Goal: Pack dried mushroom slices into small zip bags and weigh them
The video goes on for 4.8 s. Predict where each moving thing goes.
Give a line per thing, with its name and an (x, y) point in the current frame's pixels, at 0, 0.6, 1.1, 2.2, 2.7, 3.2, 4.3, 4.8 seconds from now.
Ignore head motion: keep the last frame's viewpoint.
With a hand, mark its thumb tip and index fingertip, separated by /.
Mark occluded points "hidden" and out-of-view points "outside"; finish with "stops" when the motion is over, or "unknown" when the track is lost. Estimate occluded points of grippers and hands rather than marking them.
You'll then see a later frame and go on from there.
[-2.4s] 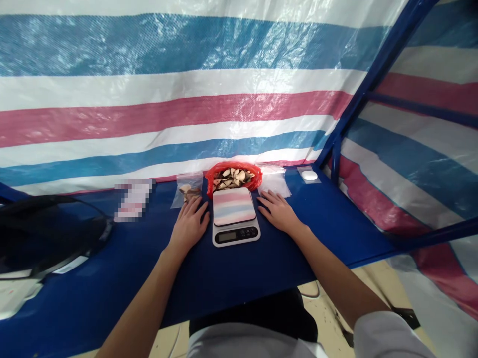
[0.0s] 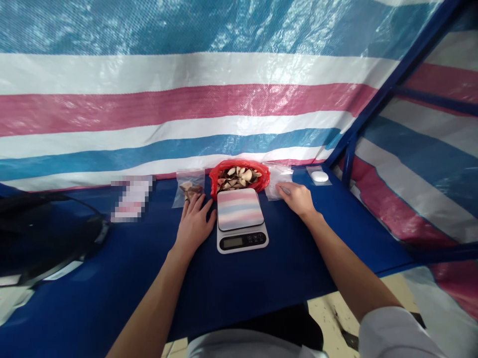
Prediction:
clear zip bag: (279, 183) (278, 182) (280, 181) (240, 191) (229, 184) (228, 176) (222, 194) (225, 194)
left hand: (214, 211)/(213, 201) (213, 210)/(213, 201) (221, 187)/(225, 182) (228, 181)/(226, 182) (220, 166)/(220, 171) (223, 174)/(224, 178) (225, 172)/(225, 188) (228, 174)/(227, 187)
right hand: (278, 188)/(276, 187) (280, 183)/(279, 184) (285, 175)/(282, 176) (259, 179)/(255, 181) (231, 164)/(227, 168) (236, 161)/(235, 163) (228, 181)/(226, 180) (227, 180)/(228, 183)

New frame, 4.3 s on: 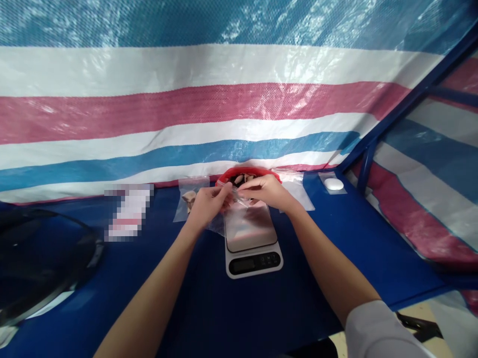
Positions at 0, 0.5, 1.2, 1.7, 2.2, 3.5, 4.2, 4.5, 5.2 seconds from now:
clear zip bag: (233, 212) (236, 212) (239, 215) (243, 211) (241, 209) (240, 205) (218, 200) stops
left hand: (235, 184)/(234, 201) (239, 187)/(236, 200) (235, 194)/(230, 204) (251, 200)/(243, 177) unknown
right hand: (239, 195)/(236, 193) (238, 194)/(238, 196) (249, 191)/(249, 196) (251, 190)/(249, 192) (246, 193)/(246, 195) (243, 197)/(243, 199) (253, 182)/(251, 182) stops

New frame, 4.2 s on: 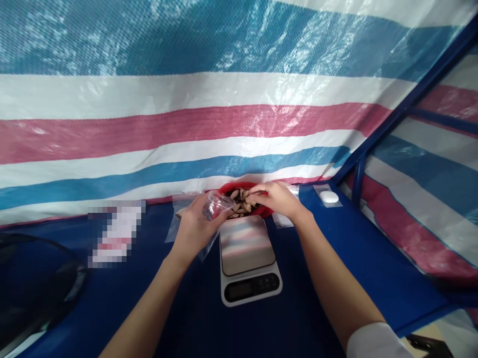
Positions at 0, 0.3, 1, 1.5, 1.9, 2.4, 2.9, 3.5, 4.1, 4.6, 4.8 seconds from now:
clear zip bag: (214, 219) (214, 218) (217, 219) (217, 220) (218, 222) (226, 222) (226, 226) (225, 225) (223, 231) (221, 230) (216, 227)
handful of dried mushroom slices: hidden hidden (252, 196) (253, 197) (252, 192) (241, 197) (237, 210) (231, 209) (223, 224) (217, 236) (214, 241)
left hand: (229, 209)/(220, 195) (227, 209)/(221, 197) (230, 211)/(225, 198) (230, 212)/(224, 198) (232, 214)/(229, 200) (239, 219)/(235, 202) (241, 221)/(240, 206) (240, 220)/(238, 201) (241, 221)/(238, 197) (240, 220)/(233, 195) (233, 215)/(225, 192)
right hand: (250, 198)/(248, 197) (250, 198)/(250, 195) (249, 197)/(249, 195) (251, 199)/(250, 199) (250, 196)/(249, 191) (239, 205)/(236, 198) (234, 215)/(229, 217) (236, 215)/(227, 208) unknown

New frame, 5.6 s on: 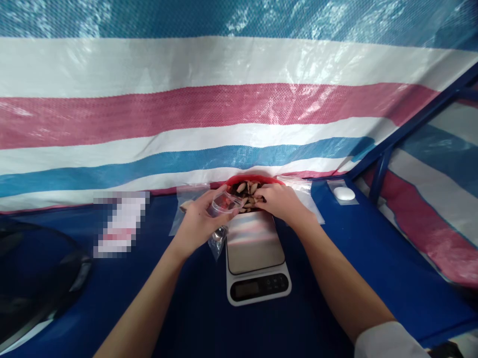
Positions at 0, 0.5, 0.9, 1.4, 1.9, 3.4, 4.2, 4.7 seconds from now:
clear zip bag: (221, 222) (221, 222) (221, 221) (218, 219) (220, 220) (226, 226) (227, 231) (227, 230)
handful of dried mushroom slices: hidden hidden hidden hidden (255, 192) (242, 205) (238, 215) (237, 215)
left hand: (239, 211)/(229, 186) (239, 211)/(231, 186) (239, 210)/(231, 186) (235, 207)/(227, 184) (238, 208)/(229, 185) (248, 222)/(244, 192) (249, 226)/(245, 191) (251, 225)/(244, 187)
right hand: (257, 200)/(258, 200) (259, 198)/(256, 202) (256, 199)/(256, 200) (251, 195)/(252, 186) (255, 197)/(249, 187) (245, 213)/(239, 204) (241, 221)/(240, 221) (243, 217)/(249, 223)

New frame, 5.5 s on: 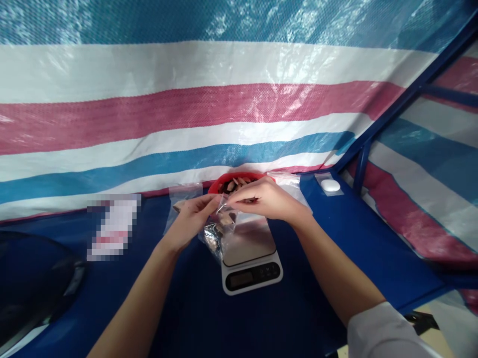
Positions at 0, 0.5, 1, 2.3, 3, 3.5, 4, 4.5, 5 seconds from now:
clear zip bag: (219, 229) (221, 222) (252, 224) (247, 217) (247, 217) (247, 217) (251, 221) (254, 226) (255, 226)
handful of dried mushroom slices: (213, 239) (214, 233) (239, 228) (232, 221) (232, 221) (232, 221) (235, 225) hidden hidden
handful of dried mushroom slices: (226, 220) (227, 220) (253, 225) (250, 218) (250, 218) (250, 218) (253, 222) (257, 227) (258, 229)
left hand: (223, 197)/(229, 198) (224, 193)/(224, 194) (234, 231)/(234, 212) (216, 242)/(213, 222) (217, 242)/(215, 223) (217, 242)/(216, 224) (225, 237)/(225, 220) (240, 239)/(243, 222) (251, 221)/(252, 209)
right hand: (233, 205)/(227, 211) (235, 208)/(232, 210) (272, 214)/(268, 210) (284, 227)/(277, 212) (284, 228)/(277, 211) (284, 228)/(277, 212) (287, 217)/(279, 208) (277, 222)/(275, 213) (282, 230)/(276, 217)

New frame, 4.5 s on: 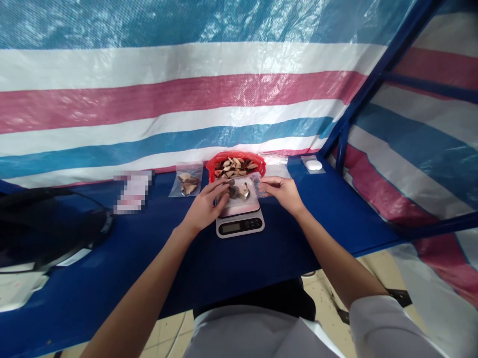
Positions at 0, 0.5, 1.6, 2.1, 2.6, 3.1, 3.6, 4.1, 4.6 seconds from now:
handful of dried mushroom slices: hidden hidden (238, 200) (243, 202) (241, 205) (240, 208) (239, 209) stops
left hand: (227, 196)/(232, 186) (236, 183)/(240, 177) (234, 163)/(234, 167) (232, 165)/(233, 169) (228, 170)/(227, 173) (225, 171)/(225, 175) (224, 173)/(223, 177) (227, 174)/(225, 177) (229, 176)/(228, 178)
right hand: (259, 186)/(259, 182) (259, 187)/(257, 182) (253, 164)/(252, 159) (250, 164)/(248, 166) (250, 168)/(248, 171) (249, 170)/(248, 173) (248, 170)/(248, 172) (246, 171)/(245, 176) (242, 174)/(242, 176)

